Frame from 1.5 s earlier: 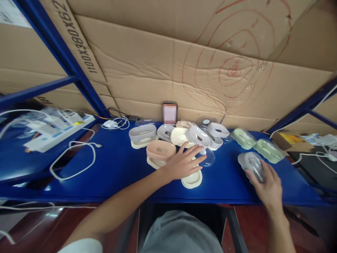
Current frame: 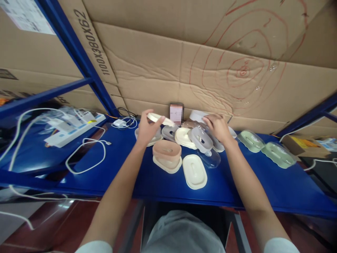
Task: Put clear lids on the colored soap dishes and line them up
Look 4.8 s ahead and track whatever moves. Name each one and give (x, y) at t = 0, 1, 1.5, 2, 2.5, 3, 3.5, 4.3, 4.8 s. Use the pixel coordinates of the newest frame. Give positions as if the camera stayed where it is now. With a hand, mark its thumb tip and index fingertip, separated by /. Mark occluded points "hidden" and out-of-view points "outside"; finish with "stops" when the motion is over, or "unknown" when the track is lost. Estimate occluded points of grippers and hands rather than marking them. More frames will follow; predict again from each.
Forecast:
green soap dish: (251, 141) (217, 140) (189, 138) (196, 147) (188, 135) (183, 124) (181, 137) stops
green soap dish: (279, 155) (279, 155) (279, 155) (279, 155) (279, 155) (279, 155) (279, 155) (208, 147) (149, 118)
gray soap dish: (200, 117) (203, 124) stops
cream soap dish base: hidden hidden hidden hidden hidden (162, 123) (164, 131) (160, 132) (160, 132)
left hand: (164, 117)/(154, 112) (177, 129)/(174, 121) (190, 141)/(187, 125) (196, 152)/(191, 130) (187, 136)/(180, 123) (168, 124)/(156, 110) (164, 130)/(159, 121) (194, 166)/(189, 129) (149, 116)/(136, 109)

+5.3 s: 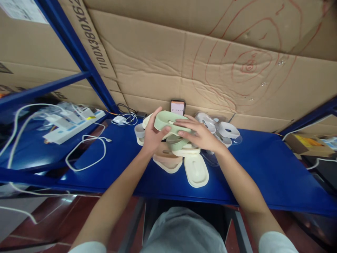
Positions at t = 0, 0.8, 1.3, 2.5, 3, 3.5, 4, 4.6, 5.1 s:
green soap dish: (178, 143) (178, 143) (183, 141) (187, 147) stops
green soap dish: (172, 123) (182, 126) (191, 129) stops
gray soap dish: (229, 131) (229, 131) (228, 130) (250, 159) stops
cream soap dish base: (196, 170) (196, 170) (196, 170) (202, 183) (196, 186) (197, 188) (197, 187) (198, 185) (203, 188)
cream soap dish base: (162, 131) (164, 131) hidden (166, 138) stops
clear plastic lid: (211, 158) (211, 158) (211, 158) (211, 158) (222, 165) (212, 170) (211, 171) (200, 182) (228, 163)
left hand: (171, 127)/(162, 108) (165, 126)/(159, 118) (180, 135)/(179, 126) (189, 200)/(195, 193) (184, 196)/(187, 193) (186, 199)/(190, 179) (186, 197)/(190, 178) (188, 196)/(191, 178) (163, 169)/(166, 160)
right hand: (178, 134)/(171, 124) (184, 129)/(183, 124) (235, 139)/(236, 132) (216, 185)/(210, 173) (225, 179)/(225, 166) (219, 185)/(217, 172) (216, 186)/(211, 174) (206, 198)/(204, 185) (214, 197)/(209, 184)

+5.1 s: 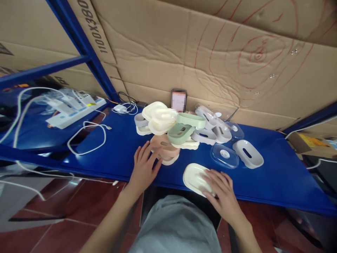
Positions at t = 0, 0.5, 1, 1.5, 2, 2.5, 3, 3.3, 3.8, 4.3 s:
pink soap dish: (165, 148) (173, 162) (192, 167) (209, 165) (203, 172) (201, 166) (197, 174) (197, 175) (194, 174) (222, 159)
cream soap dish base: (199, 179) (200, 173) (216, 169) (216, 169) hidden hidden hidden hidden hidden hidden
cream soap dish base: (168, 161) (177, 176) (163, 167) (157, 158) (157, 158) (157, 158) (157, 158) (157, 158) (157, 158) (164, 169)
clear plastic lid: (224, 155) (224, 155) (224, 155) (224, 155) (224, 155) (224, 155) (225, 157) (201, 171) (195, 172) (224, 157)
left hand: (160, 159)/(163, 151) (172, 169)/(174, 168) (186, 177)/(187, 174) (174, 169)/(180, 161) (190, 184)/(196, 171) (190, 179)/(194, 173) (189, 184)/(192, 177) (188, 186)/(189, 163) (189, 187)/(190, 165) (161, 181)/(165, 177)
right hand: (208, 189)/(205, 176) (206, 179)/(207, 163) (198, 182)/(195, 170) (209, 183)/(208, 170) (206, 189)/(203, 177) (207, 183)/(201, 172) (226, 171)/(229, 157) (215, 185)/(213, 170) (203, 188)/(197, 176) (236, 164)/(239, 151)

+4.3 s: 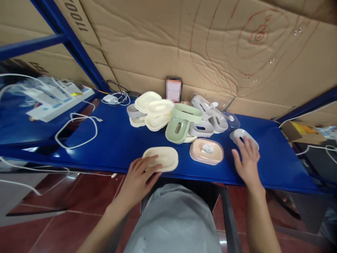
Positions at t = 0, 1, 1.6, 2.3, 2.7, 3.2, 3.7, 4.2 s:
pink soap dish: (206, 151) (206, 151) (206, 151) (206, 151) (206, 151) (206, 151) (206, 151) (227, 154)
green soap dish: (187, 112) (187, 112) (187, 112) (229, 123) (244, 138) stops
gray soap dish: (244, 141) (184, 164) (175, 162) (178, 156) (180, 157) (178, 159) (179, 160) (186, 166)
clear plastic lid: (207, 149) (207, 149) (207, 149) (207, 149) (207, 149) (207, 149) (207, 149) (228, 152)
clear plastic lid: hidden hidden hidden hidden hidden (188, 137) (178, 158) (187, 163)
left hand: (158, 171)/(162, 166) (171, 177)/(174, 163) (166, 174)/(171, 164) (169, 169)/(174, 161) (172, 171)/(175, 161) (172, 172)/(168, 146) (173, 174)/(174, 154) (178, 178)/(182, 160)
right hand: (232, 152)/(235, 140) (196, 181)/(191, 171) (188, 172)/(182, 160) (236, 132)/(236, 129) (228, 135)/(230, 126) (199, 152)/(198, 137) (192, 174)/(188, 160) (228, 164)/(233, 151)

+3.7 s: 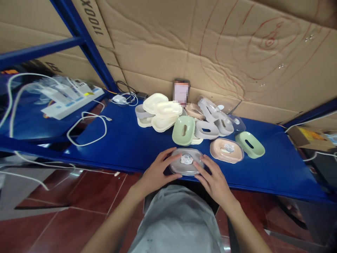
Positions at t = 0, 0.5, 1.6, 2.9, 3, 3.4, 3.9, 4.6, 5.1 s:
pink soap dish: (227, 150) (233, 158) (259, 122) stops
green soap dish: (250, 145) (250, 145) (261, 136) (156, 150) (153, 143) stops
gray soap dish: (186, 162) (194, 167) hidden (263, 136) stops
gray soap dish: (207, 130) (207, 130) (207, 130) (221, 140) (223, 141) (231, 146) (231, 145) (200, 165) (198, 167)
cream soap dish base: (197, 141) (197, 141) (197, 141) (197, 141) (197, 141) (203, 135) (204, 165) hidden hidden
clear plastic lid: (228, 148) (235, 155) (260, 120) stops
clear plastic lid: (186, 160) (195, 165) hidden (264, 134) stops
clear plastic lid: hidden hidden hidden hidden hidden hidden (225, 122) (225, 122) (215, 140)
left hand: (179, 175)/(181, 156) (184, 179)/(188, 161) (258, 147)/(267, 141) (151, 164)/(152, 159) (155, 159)/(155, 150) (177, 152)/(180, 142) (193, 175)/(196, 168) (191, 179)/(195, 166) (187, 177)/(192, 168)
right hand: (198, 176)/(195, 162) (234, 167)/(239, 155) unknown

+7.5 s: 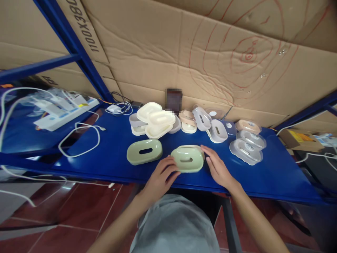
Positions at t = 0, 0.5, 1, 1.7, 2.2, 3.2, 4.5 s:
green soap dish: (187, 159) (190, 155) (187, 155) (194, 152) (193, 152) (191, 158) (191, 163)
green soap dish: (145, 152) (145, 152) (145, 152) (145, 152) (145, 151) (159, 152) (159, 152)
gray soap dish: (202, 119) (202, 119) (202, 119) (202, 119) (202, 119) (204, 134) (222, 160)
clear plastic lid: hidden hidden hidden (204, 116) (204, 116) (212, 124) (192, 162)
left hand: (178, 172)/(179, 171) (180, 172)/(185, 167) (181, 171)/(183, 166) (182, 172)/(188, 159) (157, 162)/(159, 152) (182, 168)/(186, 165) (186, 177)/(185, 169)
right hand: (206, 157)/(200, 146) (176, 111)/(174, 103) (192, 161)/(188, 150) (202, 162)/(195, 155) (198, 164)/(196, 154) (214, 127)/(211, 120) (200, 178)/(195, 165)

